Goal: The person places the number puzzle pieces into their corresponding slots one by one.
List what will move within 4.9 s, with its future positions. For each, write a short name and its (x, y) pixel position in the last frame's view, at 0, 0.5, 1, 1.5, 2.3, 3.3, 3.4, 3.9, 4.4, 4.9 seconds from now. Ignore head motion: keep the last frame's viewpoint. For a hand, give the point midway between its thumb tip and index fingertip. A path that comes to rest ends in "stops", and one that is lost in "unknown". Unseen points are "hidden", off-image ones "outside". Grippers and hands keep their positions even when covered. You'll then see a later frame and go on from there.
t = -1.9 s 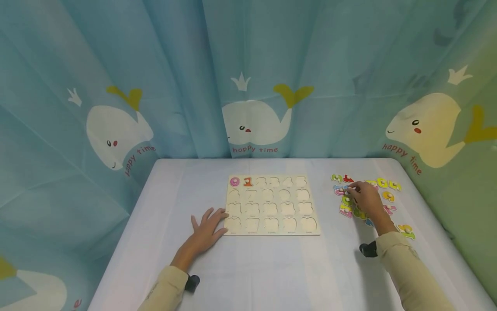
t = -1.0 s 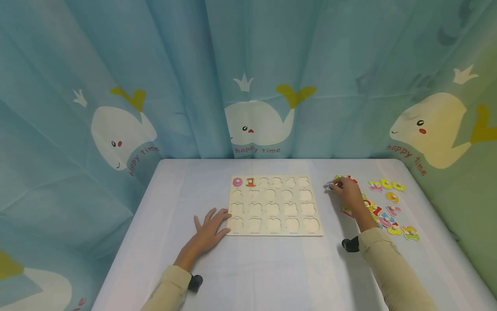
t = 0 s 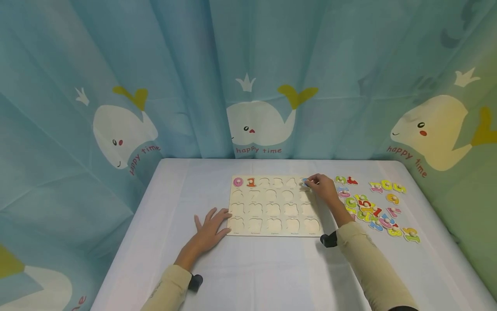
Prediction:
blue number 2 puzzle piece: (304, 183) (298, 185) (295, 185) (293, 184) (287, 185) (268, 184) stops
right hand: (309, 182) (302, 184) (299, 184) (296, 183) (288, 186) (269, 184) (268, 184) (264, 184) (264, 183) (274, 181)

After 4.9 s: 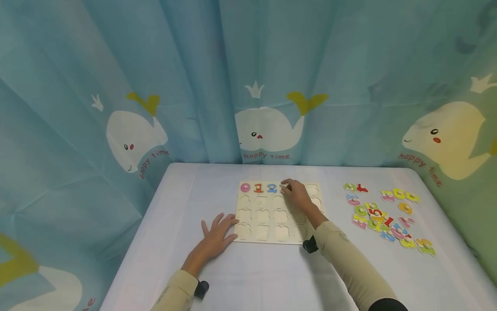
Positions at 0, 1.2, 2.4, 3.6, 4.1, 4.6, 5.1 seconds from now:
green number 3 puzzle piece: (350, 187) (350, 187) (350, 187) (340, 188) (330, 186) (314, 187) (305, 188)
right hand: (282, 186) (345, 196) (351, 189) (344, 187) (333, 186) (317, 186) (309, 189)

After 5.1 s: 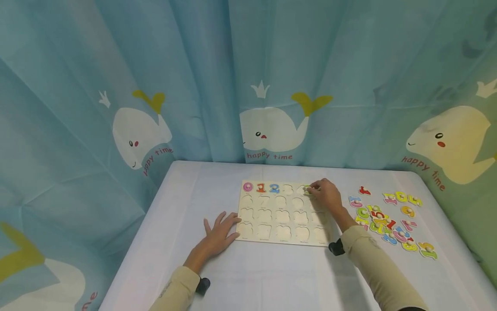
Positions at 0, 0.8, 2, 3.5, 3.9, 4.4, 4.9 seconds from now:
green number 3 puzzle piece: (308, 189) (294, 191) (288, 187) stops
right hand: (311, 189) (295, 192) (290, 188) (289, 189) (288, 189) (291, 187) (310, 188)

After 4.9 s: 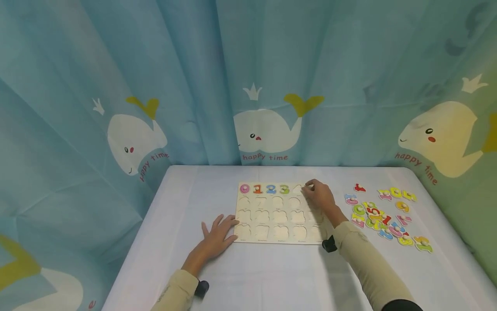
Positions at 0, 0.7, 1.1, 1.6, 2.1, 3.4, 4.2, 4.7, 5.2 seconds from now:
red number 4 puzzle piece: (360, 187) (360, 187) (360, 187) (357, 187) (356, 186) (354, 186) (342, 186) (323, 189) (312, 190)
right hand: (306, 187) (338, 185) (353, 182) (363, 182) (360, 183) (357, 183) (344, 183) (323, 187) (312, 188)

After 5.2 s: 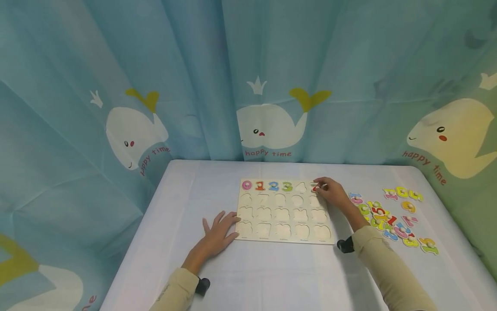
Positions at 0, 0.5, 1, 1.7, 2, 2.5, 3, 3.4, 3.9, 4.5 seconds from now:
red number 4 puzzle piece: (316, 188) (310, 188) (304, 187) stops
right hand: (316, 186) (310, 186) (304, 185) (300, 183) (300, 184) (300, 184) (310, 181) (329, 184) (346, 187) (364, 189)

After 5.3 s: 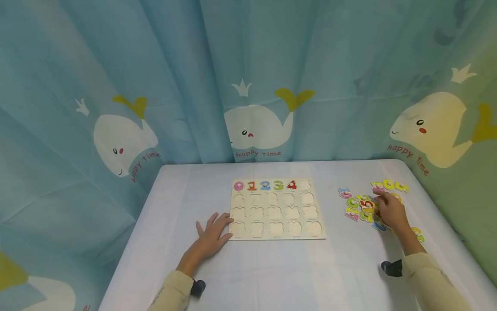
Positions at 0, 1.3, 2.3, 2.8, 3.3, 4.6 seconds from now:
right hand: (379, 196) (385, 199) (402, 188) stops

